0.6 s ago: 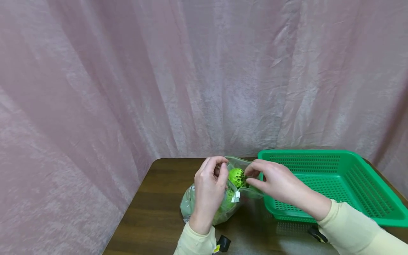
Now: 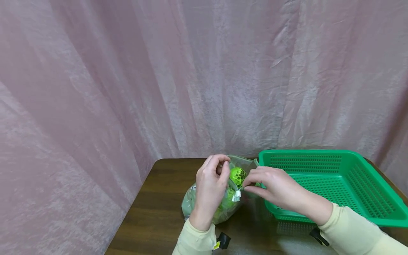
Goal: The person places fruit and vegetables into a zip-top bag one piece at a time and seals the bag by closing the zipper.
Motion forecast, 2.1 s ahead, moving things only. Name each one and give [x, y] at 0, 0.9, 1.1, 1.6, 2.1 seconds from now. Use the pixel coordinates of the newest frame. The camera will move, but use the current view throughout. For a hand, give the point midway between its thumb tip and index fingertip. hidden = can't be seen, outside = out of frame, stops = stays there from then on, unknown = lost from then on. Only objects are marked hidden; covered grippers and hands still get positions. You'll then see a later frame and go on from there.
clear zip-top bag of fruit and vegetables: [221, 193] [223, 186] [221, 185] [219, 183] [216, 185]
left hand: [225, 161] [221, 172] [220, 175] [212, 167] [211, 163]
right hand: [242, 191] [229, 171] [228, 169] [225, 166] [215, 164]

